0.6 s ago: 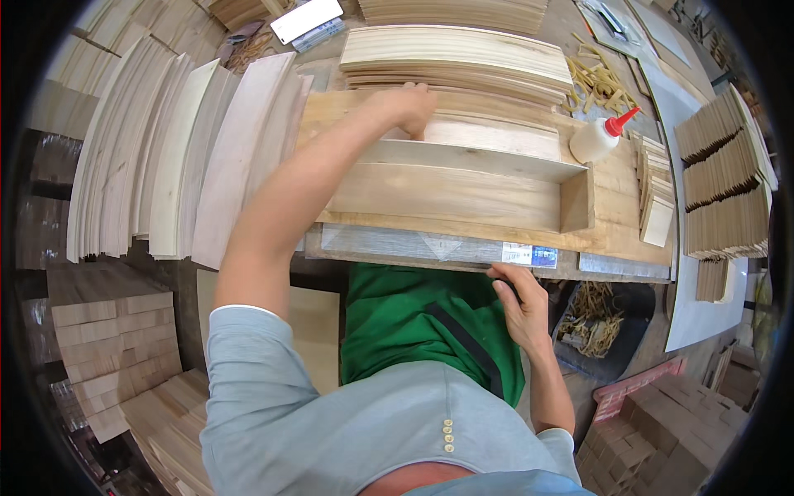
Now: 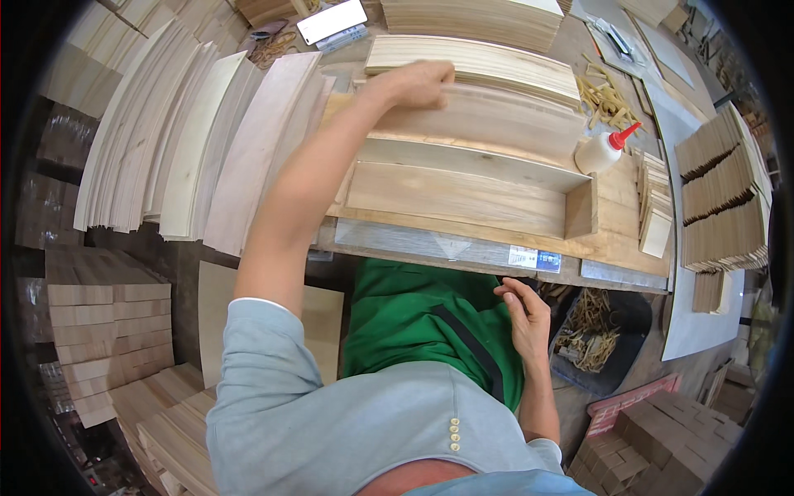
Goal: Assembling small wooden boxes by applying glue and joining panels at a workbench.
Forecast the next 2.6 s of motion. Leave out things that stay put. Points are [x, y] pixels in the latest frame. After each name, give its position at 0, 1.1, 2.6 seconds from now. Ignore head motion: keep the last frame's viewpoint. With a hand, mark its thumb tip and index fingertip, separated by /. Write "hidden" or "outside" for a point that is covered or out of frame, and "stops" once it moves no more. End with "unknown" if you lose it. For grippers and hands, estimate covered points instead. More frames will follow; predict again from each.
long pale wooden panel: [474, 120] [485, 193] [460, 173]
left hand: [440, 113]/[444, 91] [370, 201]/[419, 126] [322, 205]/[356, 130]
right hand: [506, 295]/[506, 281] [582, 282]/[590, 195] [591, 253]/[593, 170]

